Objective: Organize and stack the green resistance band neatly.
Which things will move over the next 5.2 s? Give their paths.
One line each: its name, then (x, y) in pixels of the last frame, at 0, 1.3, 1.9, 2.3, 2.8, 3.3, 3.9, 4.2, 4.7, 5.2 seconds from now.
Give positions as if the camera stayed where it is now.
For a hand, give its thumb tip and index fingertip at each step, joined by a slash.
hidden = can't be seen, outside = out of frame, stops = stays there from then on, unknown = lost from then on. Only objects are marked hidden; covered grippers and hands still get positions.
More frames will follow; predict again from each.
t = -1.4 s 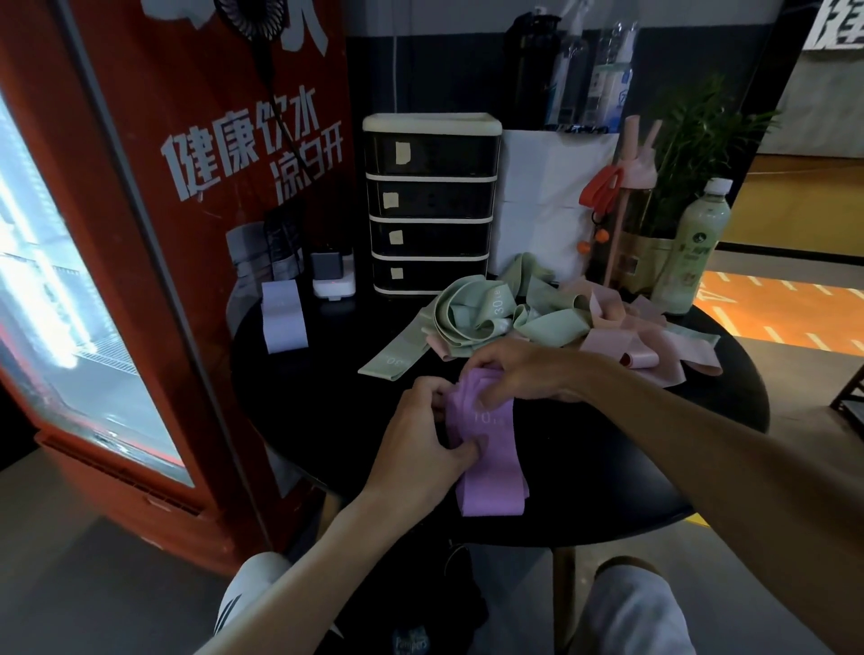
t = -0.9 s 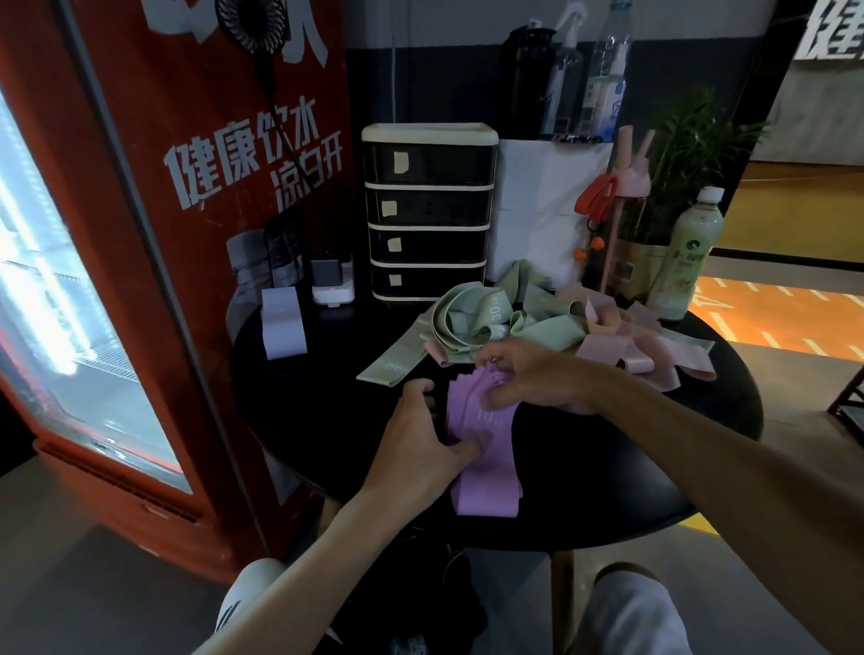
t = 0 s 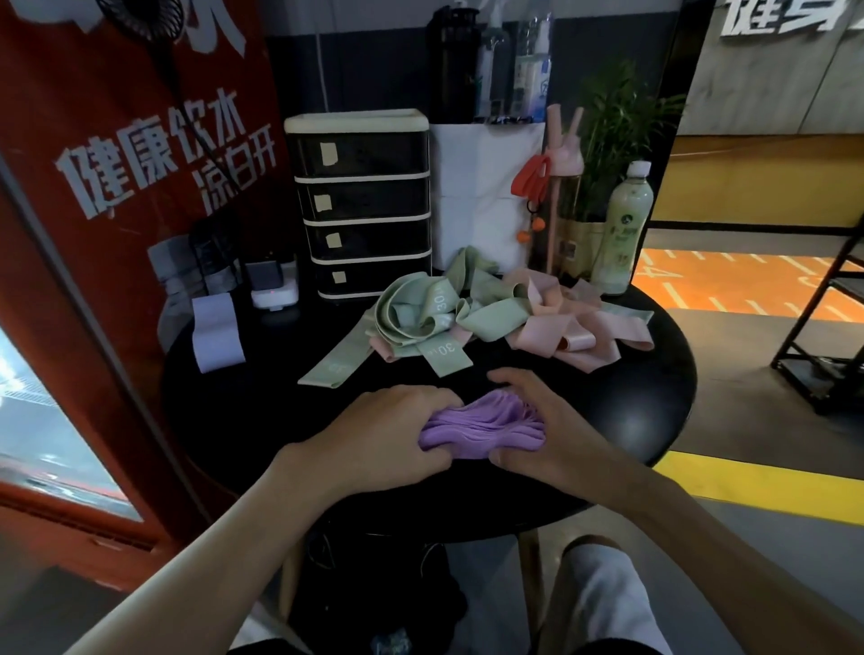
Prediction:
stack of purple resistance bands: (483, 424) (499, 407) (337, 342) (263, 280) (252, 304) (259, 312) stops
left hand: (458, 448)/(465, 416) (502, 397)/(493, 387) (365, 300)/(363, 276) (267, 241)/(267, 231) (266, 286)/(258, 275) (278, 300)/(269, 289) (281, 327)/(271, 323) (279, 328)/(266, 326) (298, 321)/(305, 315) (328, 373)/(332, 372)
right hand: (487, 454)/(488, 376) (522, 397)/(517, 368) (382, 317)/(403, 270) (299, 322)/(318, 296) (283, 331)/(278, 314) (267, 345)/(275, 345) (272, 343)/(279, 334) (275, 343)/(285, 335) (340, 371)/(341, 363) (346, 384)/(349, 364)

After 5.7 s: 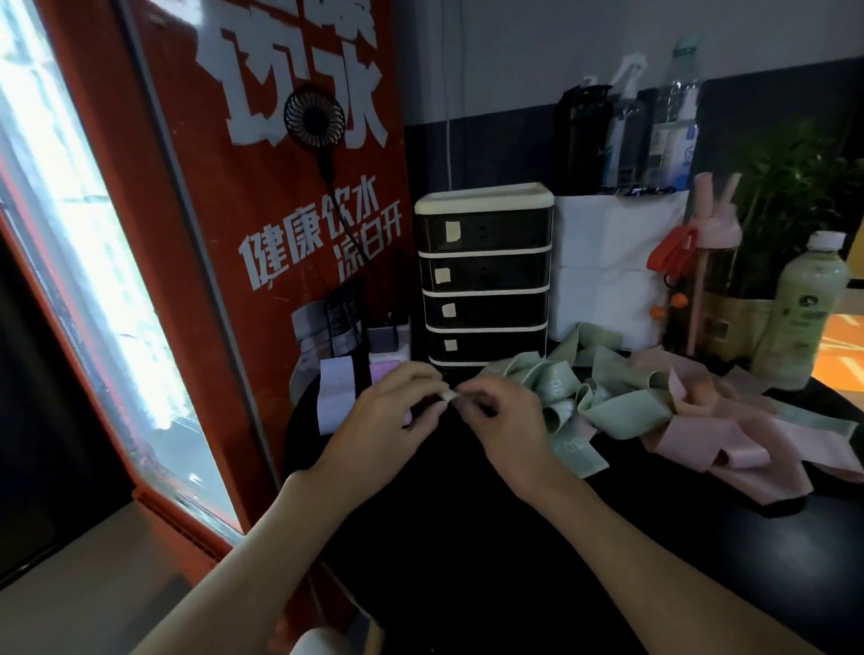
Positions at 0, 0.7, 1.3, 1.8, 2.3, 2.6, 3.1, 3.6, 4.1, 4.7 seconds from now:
green resistance band: (486, 381) (443, 371) (459, 386) (474, 421) (579, 556) (592, 582) stops
green resistance band: (571, 443) (571, 443) (571, 443) (571, 443) (571, 443) (571, 443) (571, 443) (558, 440) (546, 425) (538, 406)
left hand: (442, 403)/(451, 387) (422, 296)/(441, 298) (423, 237)/(419, 226) (380, 291)/(371, 294) (423, 461)/(440, 460) (439, 529)/(447, 536) (486, 552)/(481, 548) (546, 509)/(539, 503) (530, 486)/(536, 493) (524, 366)/(541, 388)
right hand: (457, 398)/(451, 395) (476, 348)/(451, 324) (456, 323)/(452, 334) (588, 507)/(572, 484) (731, 555)/(719, 555) (753, 580)/(735, 580) (717, 603)/(729, 604) (571, 460)/(585, 439) (569, 423)/(564, 416) (560, 404)/(564, 377)

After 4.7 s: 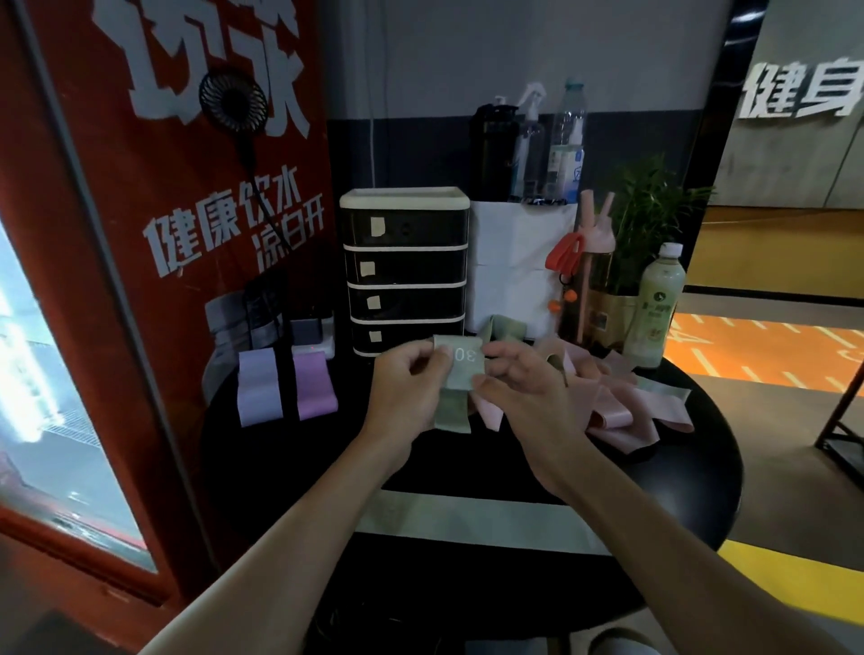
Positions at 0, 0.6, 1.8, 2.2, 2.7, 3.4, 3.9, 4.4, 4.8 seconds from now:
green resistance band: (456, 384) (476, 384) (457, 378) (482, 451) (493, 520) (497, 522) (492, 513) stops
left hand: (444, 347)/(459, 366) (453, 337)/(447, 359) (369, 280)/(360, 267) (360, 392)/(355, 391) (374, 478)/(372, 483) (385, 541)/(393, 500) (378, 530)/(390, 498) (463, 504)/(464, 490) (475, 532)/(471, 498)
right hand: (474, 378)/(477, 355) (492, 340)/(483, 310) (538, 438)/(541, 454) (605, 463)/(608, 458) (617, 495)/(620, 495) (633, 567)/(611, 512) (617, 551)/(605, 514) (598, 537)/(602, 523) (507, 384)/(520, 387)

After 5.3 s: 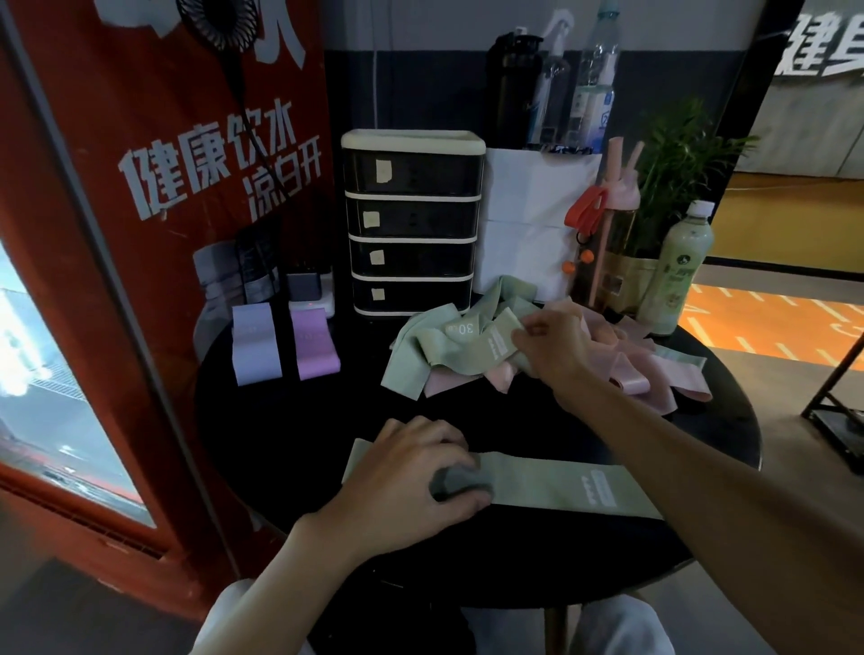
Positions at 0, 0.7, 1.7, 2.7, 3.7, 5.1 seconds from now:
green resistance band: (459, 354) (498, 314) (519, 307) (511, 428) (498, 478) (481, 480)
left hand: (493, 494)/(481, 469) (502, 298)/(509, 286) (479, 313)/(480, 314) (385, 399)/(370, 388) (387, 448)/(383, 438) (407, 492)/(412, 460)
right hand: (518, 335)/(512, 329) (540, 245)/(537, 237) (643, 262)/(634, 247) (658, 426)/(663, 409) (634, 489)/(625, 475) (448, 435)/(447, 412)

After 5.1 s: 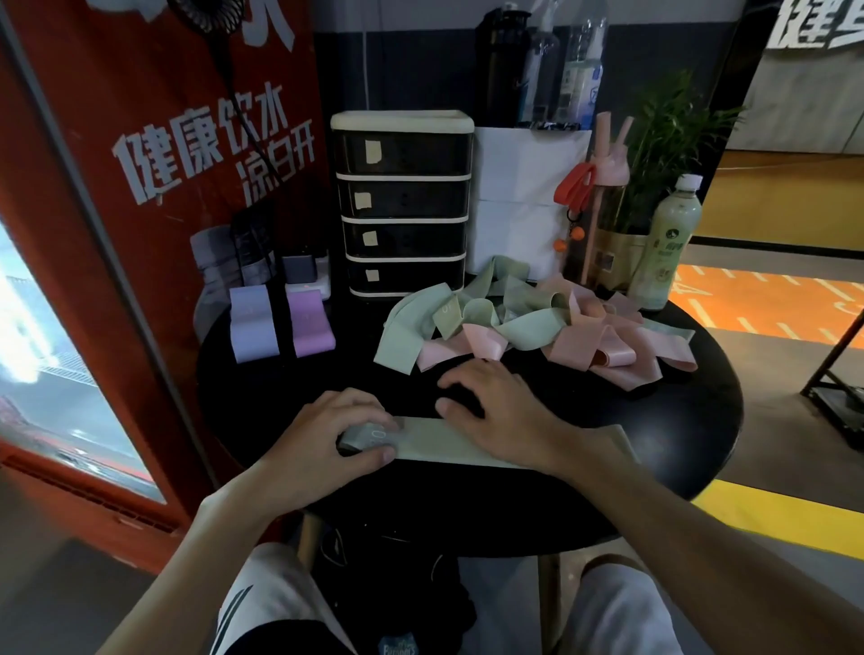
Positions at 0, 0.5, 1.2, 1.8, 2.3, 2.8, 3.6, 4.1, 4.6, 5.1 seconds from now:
green resistance band: (416, 313) (409, 316) (414, 301) (447, 277) (468, 283) (486, 276) (478, 333) (491, 421) (485, 435) (482, 441)
left hand: (396, 454)/(402, 427) (387, 365)/(393, 339) (410, 264)/(417, 266) (455, 160)/(456, 167) (462, 150)/(465, 153) (478, 228)/(484, 219) (418, 339)/(420, 321) (370, 383)/(363, 368) (350, 396)/(345, 383) (372, 462)/(380, 417)
right hand: (436, 402)/(436, 383) (429, 423)/(421, 401) (438, 391)/(439, 388) (459, 227)/(462, 215) (495, 159)/(489, 151) (509, 146)/(514, 133) (617, 280)/(632, 259) (637, 412)/(638, 389) (618, 416)/(617, 401) (613, 474)/(600, 437)

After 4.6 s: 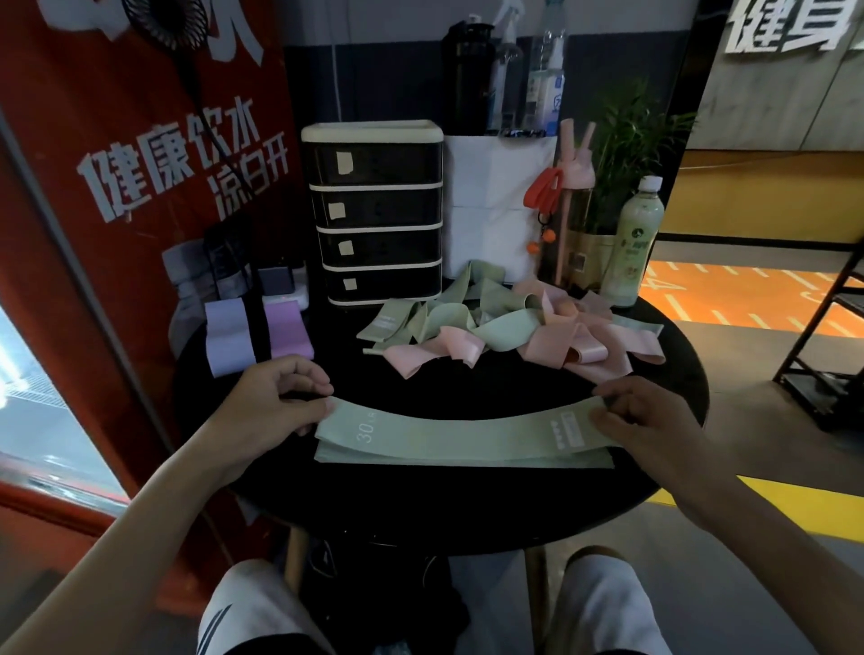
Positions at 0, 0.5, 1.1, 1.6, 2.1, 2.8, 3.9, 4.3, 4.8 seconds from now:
green resistance band: (394, 319) (394, 319) (394, 319) (394, 319) (394, 319) (398, 308) (379, 233) (427, 222) (459, 260)
left hand: (329, 406)/(324, 393) (352, 471)/(359, 425) (367, 446)/(371, 429) (368, 450)/(369, 431) (362, 336)/(365, 339) (376, 335)/(367, 334) (366, 164)/(392, 130) (414, 126)/(423, 61) (456, 166)/(444, 140)
right hand: (591, 412)/(588, 397) (588, 468)/(574, 433) (582, 460)/(574, 441) (434, 397)/(440, 401) (418, 383)/(419, 358) (419, 382)/(418, 364) (434, 286)/(441, 283) (431, 155)/(423, 164) (470, 107)/(460, 113)

